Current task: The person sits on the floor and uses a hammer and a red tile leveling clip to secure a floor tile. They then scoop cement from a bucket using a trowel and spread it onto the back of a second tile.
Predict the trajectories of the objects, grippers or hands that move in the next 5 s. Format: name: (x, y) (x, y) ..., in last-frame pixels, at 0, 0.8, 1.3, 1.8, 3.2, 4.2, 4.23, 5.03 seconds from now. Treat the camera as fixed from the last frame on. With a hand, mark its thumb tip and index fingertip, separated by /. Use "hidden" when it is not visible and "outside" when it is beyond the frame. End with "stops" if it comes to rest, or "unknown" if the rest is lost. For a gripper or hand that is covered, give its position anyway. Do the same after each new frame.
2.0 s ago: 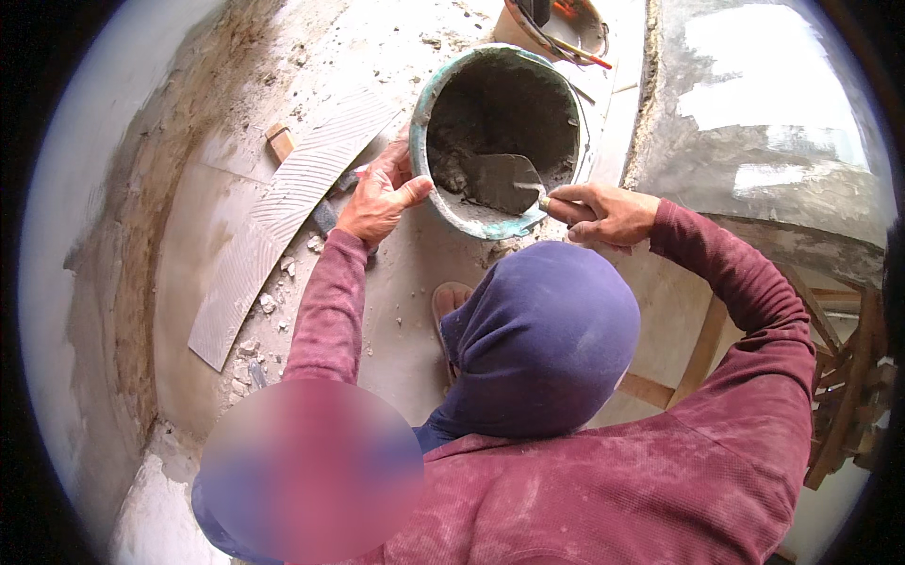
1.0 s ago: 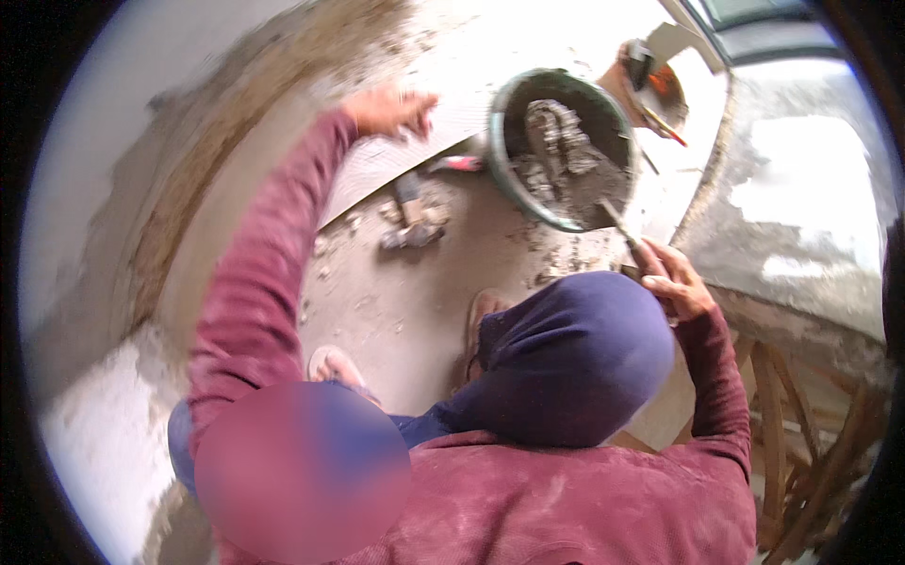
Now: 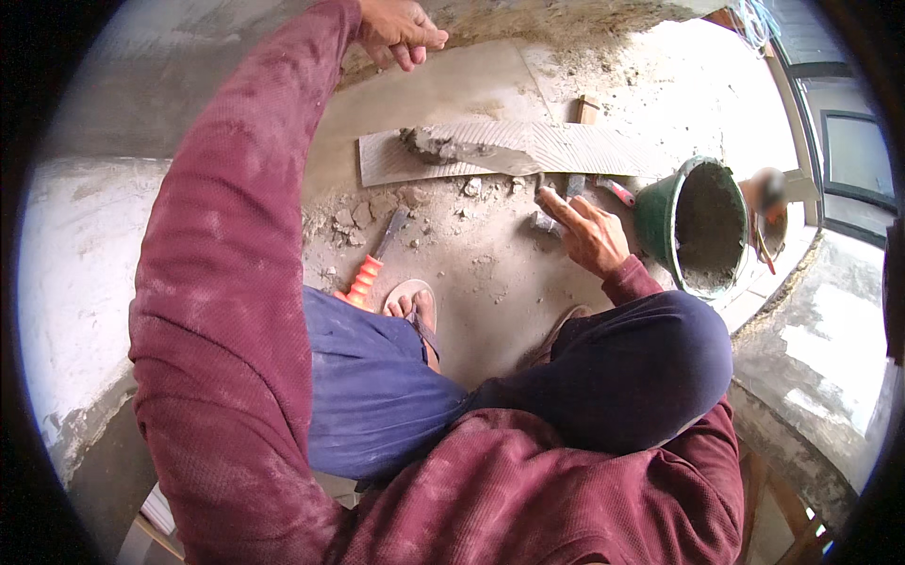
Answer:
green plastic bucket: (696, 226) (696, 226) (700, 227) (710, 255) (700, 228) stops
metal trowel with wooden handle: (506, 161) (547, 161) (728, 258) (702, 277) (598, 166) (556, 166) (553, 167) (573, 197)
left hand: (438, 45)/(428, 56) (462, 49)/(451, 59) (658, 183)/(645, 172) (672, 231)/(677, 214) outside outside outside outside/(506, 2)
right hand: (571, 226)/(543, 189) (592, 241)/(586, 196) (742, 310)/(746, 298) (714, 319)/(717, 315) (617, 246)/(620, 214) (617, 224)/(597, 195) (616, 222)/(595, 193) (608, 246)/(599, 250)

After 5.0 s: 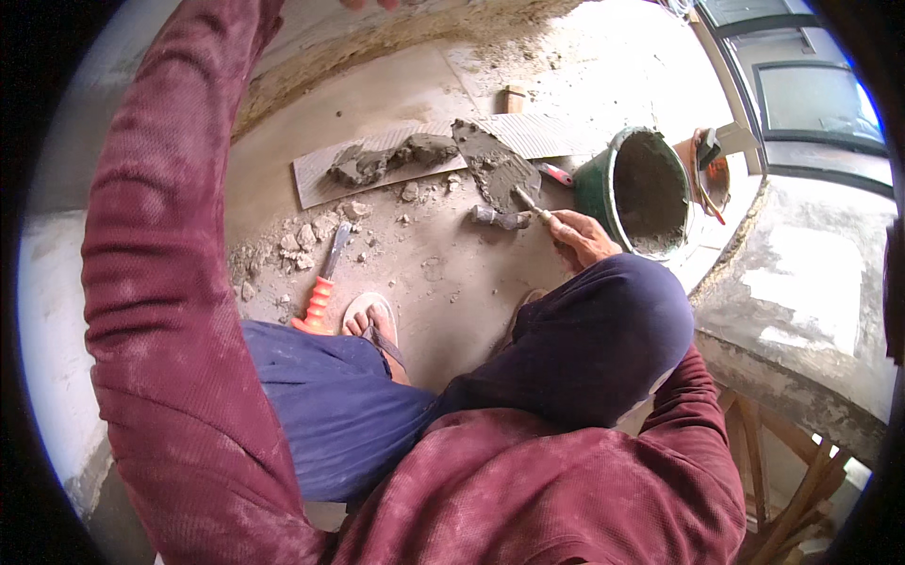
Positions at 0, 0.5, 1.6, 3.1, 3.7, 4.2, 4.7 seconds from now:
green plastic bucket: (639, 192) (639, 192) (655, 194) (675, 204) stops
metal trowel with wooden handle: (511, 181) (528, 184) (655, 193) (667, 251) (596, 123) (563, 140) (522, 180)
left hand: outside (436, 12)/(431, 21) (609, 152)/(597, 137) (630, 206)/(627, 194) (469, 360)/(460, 326) (446, 387)/(451, 357) (453, 394)/(457, 370)
right hand: (553, 222)/(544, 228) (559, 223)/(553, 226) (680, 217)/(678, 203) (689, 286)/(680, 297) (637, 166)/(632, 150) (603, 192)/(600, 166) (555, 222)/(552, 227)

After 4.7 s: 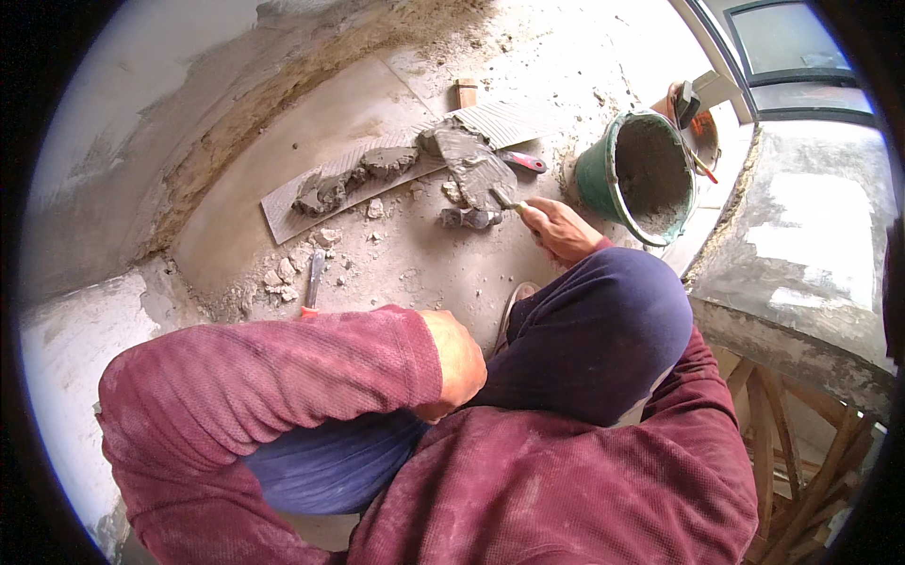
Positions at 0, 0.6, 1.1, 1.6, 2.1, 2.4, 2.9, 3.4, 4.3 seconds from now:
green plastic bucket: (641, 177) (641, 177) (665, 176) (690, 215) (686, 221) (687, 221) (680, 217) (678, 212) (649, 70)
metal trowel with wooden handle: (485, 179) (682, 176) (626, 190) (686, 182) (678, 218) (660, 234) (652, 237) (645, 243) (677, 131)
left hand: (426, 414)/(430, 389) (569, 157)/(547, 143) (611, 142)/(604, 126) (645, 210)/(651, 184) (633, 217)/(639, 196) (633, 216)/(636, 195) (625, 214)/(629, 192) (622, 214)/(628, 190) (598, 72)/(594, 62)
right hand: (526, 217)/(526, 223) (719, 236)/(724, 223) (655, 230)/(651, 213) (698, 218)/(704, 202) (685, 253)/(690, 255) (669, 277)/(671, 279) (659, 278)/(662, 271) (658, 281)/(660, 284) (702, 167)/(698, 179)

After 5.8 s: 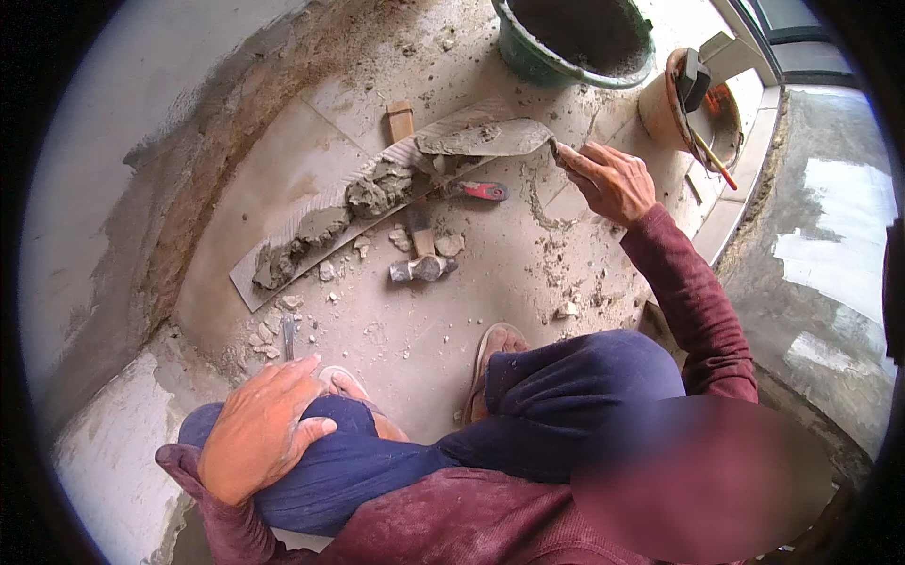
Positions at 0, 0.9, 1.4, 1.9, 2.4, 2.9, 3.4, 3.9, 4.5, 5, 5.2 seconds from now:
green plastic bucket: (573, 31) (573, 31) (573, 31) (573, 31) (594, 39) (613, 64) (615, 71) (609, 86) (610, 91) (590, 62) (575, 38)
metal trowel with wooden handle: (512, 138) (540, 136) (536, 188) (606, 173) (639, 48) (582, 86) (614, 98) (633, 80) (608, 110) (588, 103) (591, 84)
left hand: (330, 431)/(317, 390) (325, 431)/(316, 386) (330, 426)/(324, 382) (438, 32)/(437, 42) (516, 23)/(517, 11) (538, 52)/(545, 32) (548, 67)/(555, 46) (559, 95)/(554, 50) (558, 97)/(557, 64) (524, 58)/(524, 49) (503, 40)/(503, 33)
right hand: (576, 173)/(559, 150) (590, 192)/(584, 163) (579, 237)/(580, 231) (640, 251)/(642, 245) (680, 101)/(678, 95) (610, 134)/(616, 125) (638, 146)/(641, 140) (642, 119)/(642, 120) (627, 142)/(632, 140) (627, 127)/(620, 141) (636, 117)/(625, 127)

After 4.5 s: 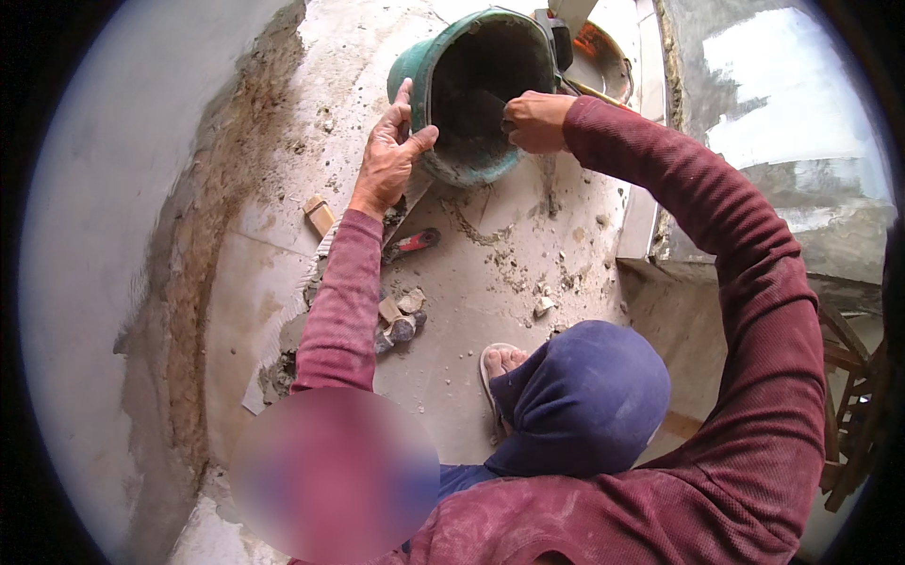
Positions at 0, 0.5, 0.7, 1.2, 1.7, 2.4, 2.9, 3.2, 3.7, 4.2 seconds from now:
green plastic bucket: (478, 97) (447, 82) (425, 67) (406, 66) (406, 66) (406, 66) (406, 66) (406, 66) (406, 66) (406, 56)
metal trowel with wooden handle: (489, 113) (463, 121) (458, 102) (465, 84) (452, 147) (439, 154) (451, 142) (462, 226) (469, 210) (484, 73)
left hand: (435, 130)/(422, 98) (389, 112)/(386, 103) (365, 104)/(363, 97) (297, 99)/(301, 107) (320, 490)/(312, 461) (352, 493)/(329, 467) (359, 509)/(329, 479) (359, 518)/(332, 485) (348, 466)/(342, 431) (330, 84)/(353, 93)
right hand: (519, 132)/(523, 128) (508, 122)/(509, 138) (510, 109)/(507, 122) (540, 91)/(522, 96) (527, 165)/(510, 155) (511, 147)/(485, 138) (524, 172)/(505, 151) (519, 254)/(521, 265) (537, 266)/(538, 264) (526, 144)/(531, 121)

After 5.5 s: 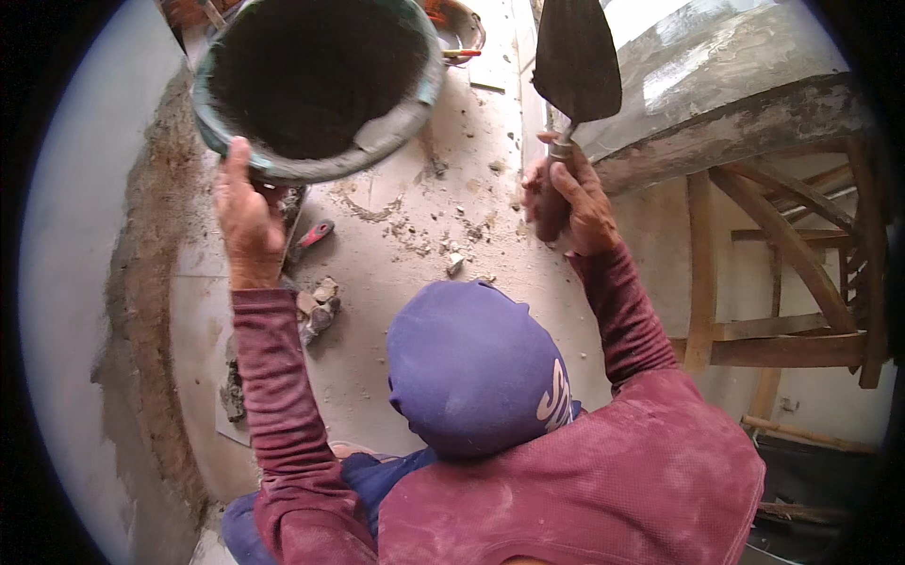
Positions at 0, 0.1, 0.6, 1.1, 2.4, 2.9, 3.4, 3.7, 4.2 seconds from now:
green plastic bucket: (315, 78) (350, 97) (418, 168) (408, 166) (439, 183) (438, 187) (430, 185) (422, 179) (394, 166)
metal trowel with wooden handle: (575, 78) (561, 88) (444, 122) (453, 129) (488, 251) (468, 172) (454, 217) (425, 224) (430, 188)
left hand: (238, 142)/(251, 132) (276, 154)/(286, 146) (347, 195)/(356, 182) (337, 192)/(332, 174) (401, 219)/(384, 207) (394, 218)/(381, 203) (381, 219)/(369, 205) (379, 226)/(366, 208) (367, 209)/(351, 201)
right hand: (555, 167)/(538, 137) (564, 186)/(553, 162) (493, 167)/(482, 142) (485, 166)/(496, 165) (526, 250)/(554, 263) (493, 213)/(505, 211) (483, 254)/(492, 247) (457, 239)/(476, 250) (499, 197)/(493, 208)

